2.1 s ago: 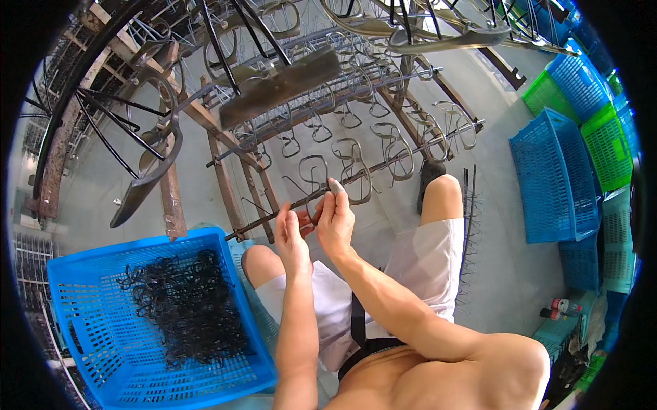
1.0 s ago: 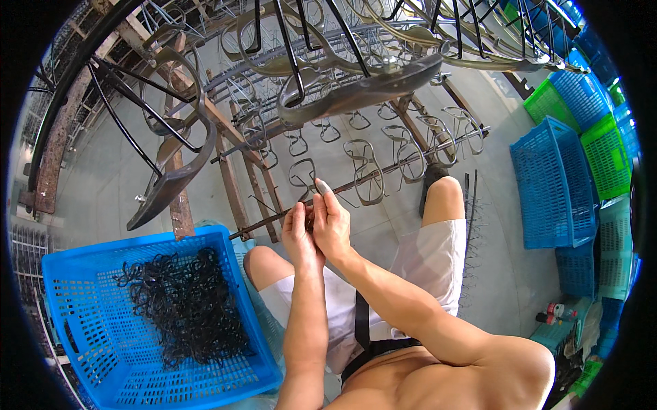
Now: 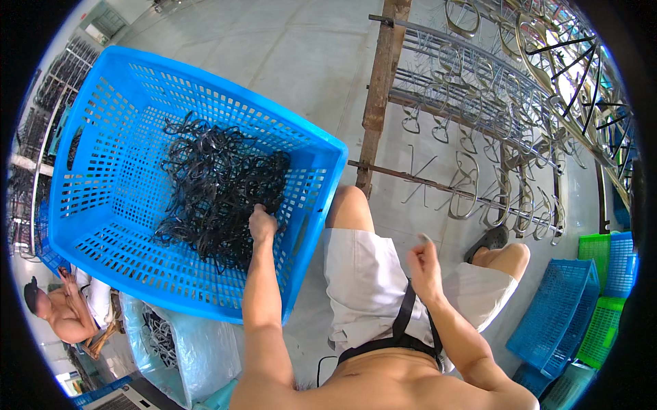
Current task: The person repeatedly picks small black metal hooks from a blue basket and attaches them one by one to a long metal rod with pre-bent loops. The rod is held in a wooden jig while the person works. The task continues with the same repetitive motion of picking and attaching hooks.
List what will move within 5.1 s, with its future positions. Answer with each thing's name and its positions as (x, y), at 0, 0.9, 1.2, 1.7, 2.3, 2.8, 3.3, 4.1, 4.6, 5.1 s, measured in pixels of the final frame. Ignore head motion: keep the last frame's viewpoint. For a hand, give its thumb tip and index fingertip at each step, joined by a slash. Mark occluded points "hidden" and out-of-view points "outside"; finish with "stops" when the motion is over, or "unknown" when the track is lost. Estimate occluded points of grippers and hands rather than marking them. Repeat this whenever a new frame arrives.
long metal rod with wire hooks: (472, 197) (472, 197) (472, 197) (472, 197) (472, 197) (470, 199) (465, 200) (462, 200) (458, 198) (459, 194)
dark eyeglass frame: hidden (314, 192) (327, 208) (364, 245) (388, 168) (388, 164) (391, 166) (389, 167) (395, 176) (395, 176)
dark eyeglass frame: hidden (246, 262) (361, 292) (334, 228) (386, 184) (391, 195) (395, 207) (399, 194) (395, 217) (393, 285)
left hand: (271, 216)/(263, 207) (239, 256)/(242, 255) (366, 266)/(364, 251) (343, 199)/(345, 173) (389, 171)/(395, 167) (388, 175)/(392, 165) (390, 177)/(393, 168) (391, 169)/(392, 174) (400, 187)/(393, 187) (398, 279)/(400, 275)
right hand: (411, 254)/(417, 242) (338, 204)/(333, 193) (364, 225)/(359, 208) (422, 228)/(410, 230) (426, 179)/(429, 171) (404, 181)/(425, 168) (401, 184)/(423, 170) (398, 188)/(417, 168) (397, 223)/(414, 201) (434, 276)/(451, 256)

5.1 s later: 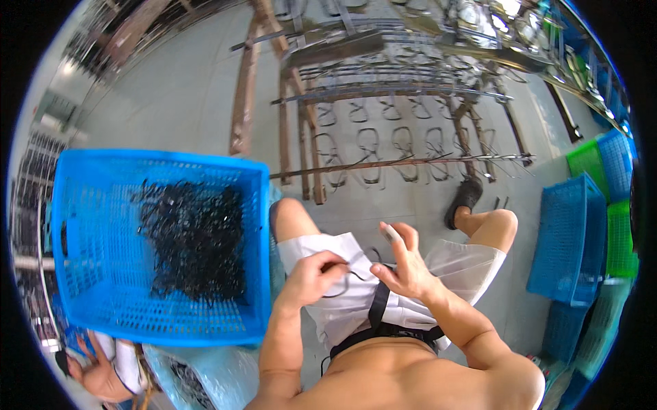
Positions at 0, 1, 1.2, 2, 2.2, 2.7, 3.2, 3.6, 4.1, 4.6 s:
dark eyeglass frame: (344, 277) (539, 174) (531, 162) (515, 152) (516, 153) (521, 155) stops
dark eyeglass frame: hidden hidden hidden (298, 232) (324, 242) (396, 221) (434, 241) (500, 154) (492, 154) (482, 148)
dark eyeglass frame: hidden hidden hidden (313, 238) (340, 248) (409, 224) (417, 231) (425, 221) (432, 216) (431, 215)
left hand: (346, 269)/(347, 265) (228, 232)/(226, 234) (218, 223)/(220, 228) (296, 220)/(297, 238) (327, 228)/(340, 230) (397, 221)/(412, 204) (414, 237)/(423, 217) (416, 190)/(420, 215) (426, 211)/(428, 211) (427, 218)/(430, 211)
right hand: (376, 257)/(384, 232) (546, 185)/(542, 181) (536, 168)/(533, 163) (519, 158)/(516, 151) (520, 158)/(519, 152) (523, 174)/(535, 166) (445, 235)/(439, 225) (516, 167)/(513, 162) (507, 161)/(506, 155) (499, 156)/(495, 149)

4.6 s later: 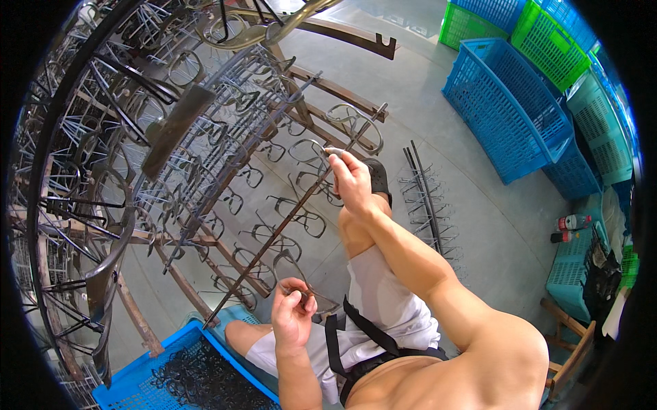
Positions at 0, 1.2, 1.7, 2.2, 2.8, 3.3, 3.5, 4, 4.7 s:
dark eyeglass frame: (318, 160) (332, 153) (328, 158) stops
dark eyeglass frame: (299, 287) (292, 281) (309, 173) (305, 179) (290, 192) (300, 184) (298, 186) (296, 196) (296, 196)
dark eyeglass frame: hidden hidden hidden hidden hidden hidden (214, 376) (253, 343) (284, 208)
left hand: (296, 294)/(297, 284) (288, 283)/(284, 276) (237, 299)/(230, 294) (237, 361)/(232, 368) (232, 366)/(225, 373) (228, 369)/(221, 370) (218, 376)/(213, 379) (251, 345)/(239, 341) (235, 346)/(230, 348)
right hand: (331, 158)/(324, 153) (341, 157)/(347, 144) (318, 182)/(316, 171) (315, 181)/(313, 172) (300, 194)/(295, 185) (308, 182)/(303, 173) (302, 183)/(297, 179) (261, 340)/(246, 327) (300, 207)/(297, 196)

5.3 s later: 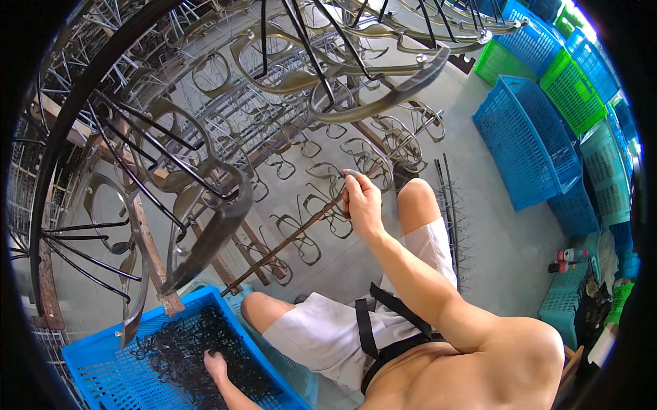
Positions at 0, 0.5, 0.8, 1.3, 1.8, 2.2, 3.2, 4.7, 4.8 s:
dark eyeglass frame: hidden hidden hidden (207, 353) (217, 362) (301, 340) (306, 209) (291, 219) (290, 219)
dark eyeglass frame: hidden hidden hidden (207, 353) (217, 362) (283, 355) (280, 320) (273, 313) (274, 312)
left hand: (216, 352)/(212, 349) (210, 365)/(202, 360) (220, 358)/(217, 351) (194, 357)/(189, 352) (211, 372)/(221, 371) (281, 349)/(278, 348) (260, 326)/(261, 319) stops
right hand: (350, 177)/(343, 173) (338, 187)/(333, 180) (337, 188)/(336, 178) (339, 184)/(338, 178) (342, 184)/(342, 182) (311, 337)/(303, 328) (320, 211)/(319, 201) (303, 223)/(301, 211) (304, 223)/(300, 210)

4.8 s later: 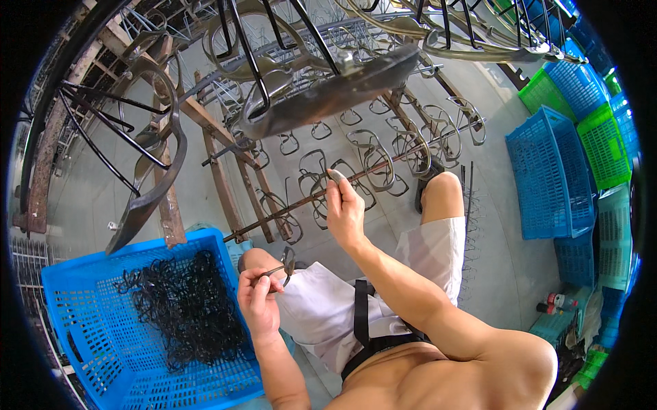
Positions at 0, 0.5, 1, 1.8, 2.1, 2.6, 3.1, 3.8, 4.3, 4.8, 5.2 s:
dark eyeglass frame: (318, 176) (317, 178) (333, 180) (333, 180) (333, 180) (333, 180) (333, 180) (333, 180) (333, 180) (326, 174) (319, 178)
dark eyeglass frame: (277, 269) (281, 265) (302, 269) (257, 230) (298, 259) (294, 190) (285, 193) (272, 205) (283, 203) stops
left hand: (263, 278)/(263, 272) (265, 275)/(266, 267) (258, 259)/(261, 252) (280, 259)/(286, 253) (255, 246)/(258, 241) (269, 213)/(271, 211) (270, 213)/(272, 211) (265, 215)/(272, 217) (271, 209)/(278, 212) stops
right hand: (331, 184)/(330, 171) (329, 182)/(329, 172) (335, 214)/(351, 183) (301, 243)/(302, 217) (302, 250)/(298, 241) (304, 199)/(308, 187) (301, 197)/(301, 186) (282, 207)/(285, 191) (342, 218)/(353, 191) (338, 180)/(339, 172) (329, 184)/(331, 172)

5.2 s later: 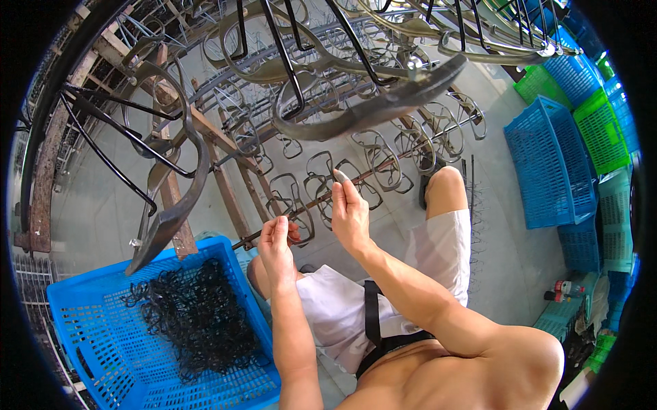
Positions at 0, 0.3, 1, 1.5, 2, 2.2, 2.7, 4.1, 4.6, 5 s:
long metal rod with wire hooks: (363, 177) (365, 179) (375, 174) (371, 175) (367, 179) (376, 172) (365, 171) (356, 147) (378, 139) (381, 136)
left hand: (280, 218)/(287, 219) (280, 218)/(286, 219) (278, 216)/(284, 217) (277, 217)/(284, 218) (278, 215)/(283, 217) (260, 219)/(261, 217) (256, 230)/(251, 223) (233, 240)/(229, 247) (219, 275)/(209, 276) (205, 278)/(195, 287)
right hand: (335, 186)/(336, 174) (336, 185)/(335, 174) (334, 184)/(333, 172) (335, 182)/(334, 172) (351, 194)/(351, 180) (395, 212)/(390, 192) (472, 120)/(470, 112) (412, 145)/(414, 140) (390, 117)/(390, 111) (398, 111)/(402, 104)

